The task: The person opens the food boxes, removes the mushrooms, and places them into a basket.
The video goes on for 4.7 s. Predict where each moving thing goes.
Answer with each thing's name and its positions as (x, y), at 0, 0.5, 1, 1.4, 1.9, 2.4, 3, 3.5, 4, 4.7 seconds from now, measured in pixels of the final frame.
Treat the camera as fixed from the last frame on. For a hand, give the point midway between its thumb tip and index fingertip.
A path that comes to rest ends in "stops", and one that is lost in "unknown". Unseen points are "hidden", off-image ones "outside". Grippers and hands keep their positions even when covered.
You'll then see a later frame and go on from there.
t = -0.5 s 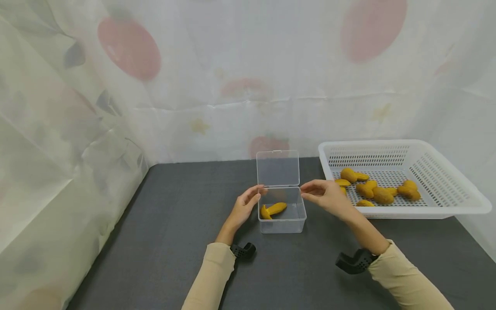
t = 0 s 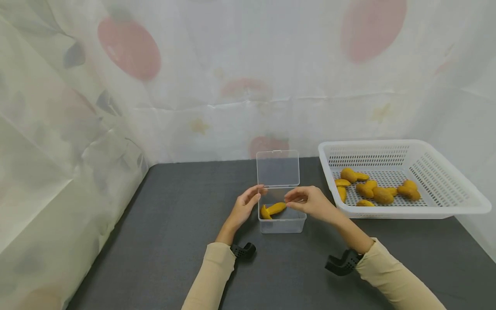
yellow-brown mushroom: (273, 210) (273, 210) (273, 210) (268, 210) (268, 210) (269, 208) (272, 202) (278, 197) (296, 186) hidden
right hand: (281, 203) (270, 208) (261, 210) (258, 212) (260, 214) (262, 210) (267, 202) (275, 197) (293, 186) unknown

